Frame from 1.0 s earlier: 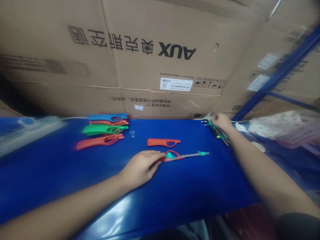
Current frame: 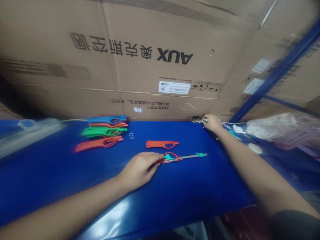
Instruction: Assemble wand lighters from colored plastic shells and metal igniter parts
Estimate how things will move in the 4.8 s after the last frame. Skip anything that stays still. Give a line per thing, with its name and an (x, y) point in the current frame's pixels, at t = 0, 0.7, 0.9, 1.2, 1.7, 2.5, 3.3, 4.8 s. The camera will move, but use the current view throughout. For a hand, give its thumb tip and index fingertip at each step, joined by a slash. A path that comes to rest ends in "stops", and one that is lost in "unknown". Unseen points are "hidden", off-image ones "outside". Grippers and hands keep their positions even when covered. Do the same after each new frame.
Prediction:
orange lighter body with metal wand: (171, 159) (171, 158) (171, 158) (170, 159) (163, 160) stops
clear lighter fuel tank: hidden hidden hidden (180, 135) (173, 146) (157, 169) (160, 155) (154, 155)
clear lighter fuel tank: hidden hidden hidden (178, 135) (142, 227) hidden hidden hidden
left hand: (159, 164)/(166, 158) (159, 164)/(166, 158) (158, 163)/(167, 158) (159, 158)/(161, 150) (158, 157)/(161, 152) (151, 150)/(155, 158) (159, 158)/(159, 154) (156, 157)/(159, 153)

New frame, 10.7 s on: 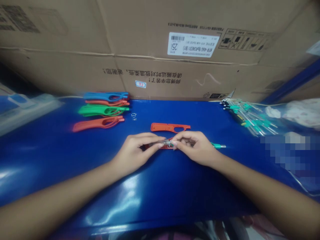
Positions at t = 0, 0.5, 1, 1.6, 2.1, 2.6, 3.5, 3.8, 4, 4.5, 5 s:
left hand: (162, 146)/(167, 140) (162, 147)/(166, 140) (162, 145)/(166, 140) (162, 146)/(168, 141) (159, 147)/(163, 144) (155, 147)/(161, 146) (154, 147)/(157, 147) (156, 148)/(157, 146) (155, 148)/(157, 147) (154, 147)/(155, 146) (158, 149)/(161, 140)
right hand: (172, 143)/(172, 147) (171, 143)/(170, 147) (172, 141)/(172, 145) (177, 139)/(174, 139) (177, 149)/(168, 141) (175, 155)/(164, 145) (177, 149)/(166, 145) (178, 149)/(167, 147) (178, 149)/(166, 147) (177, 148)/(169, 137) (175, 149)/(168, 143)

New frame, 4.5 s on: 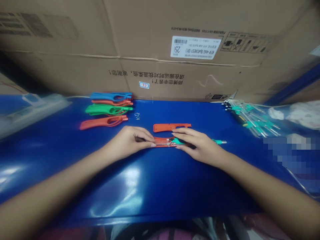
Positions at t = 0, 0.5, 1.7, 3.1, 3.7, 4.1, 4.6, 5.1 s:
orange plastic shell half: (171, 127) (171, 127) (171, 127) (171, 127) (172, 126) (175, 130) (168, 134) (166, 140)
left hand: (156, 146)/(157, 144) (160, 147)/(163, 139) (158, 146)/(163, 143) (162, 157)/(172, 145) (162, 157)/(171, 145) (158, 148)/(167, 140) (156, 140)/(163, 131) (153, 147)/(158, 140)
right hand: (178, 146)/(171, 136) (176, 148)/(170, 142) (177, 153)/(166, 144) (182, 144)/(180, 146) (191, 135)/(181, 132) (190, 131)/(189, 131) (184, 133)/(183, 131) (178, 144)/(172, 134)

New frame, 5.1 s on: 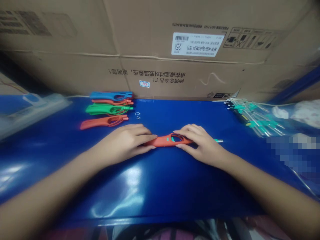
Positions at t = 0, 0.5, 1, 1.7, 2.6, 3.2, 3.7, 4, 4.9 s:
orange lighter body with metal wand: (174, 143) (173, 143) (172, 141) (174, 140) (172, 151) (172, 145) (172, 140) stops
orange plastic shell half: (166, 140) (166, 140) (166, 139) (168, 138) (165, 150) (165, 145) (166, 139) (165, 140) (163, 141)
left hand: (154, 147)/(159, 140) (155, 147)/(159, 141) (155, 146)/(160, 137) (158, 143)/(158, 140) (164, 159)/(165, 147) (160, 154)/(162, 147) (158, 146)/(163, 139) stops
right hand: (179, 144)/(173, 134) (178, 144)/(172, 135) (179, 145)/(177, 137) (179, 145)/(179, 137) (178, 155)/(170, 147) (183, 147)/(182, 145) (182, 143)/(180, 138) stops

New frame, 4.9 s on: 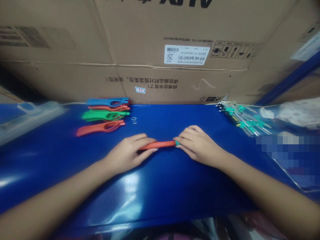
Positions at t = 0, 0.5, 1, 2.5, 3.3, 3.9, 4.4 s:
orange lighter body with metal wand: (166, 145) (167, 147) (167, 142) (169, 140) (171, 145) (174, 142) (174, 142)
orange plastic shell half: (159, 144) (159, 147) (160, 142) (162, 139) (165, 146) (166, 141) (166, 141)
left hand: (154, 149)/(158, 142) (158, 153)/(157, 152) (157, 149)/(160, 140) (152, 145)/(154, 136) (157, 153)/(159, 146) (138, 127)/(138, 124) (133, 126)/(134, 124)
right hand: (178, 144)/(175, 141) (180, 147)/(177, 145) (179, 142)/(177, 139) (178, 147)/(176, 136) (172, 151)/(171, 144) (206, 117)/(205, 114) (228, 121)/(235, 121)

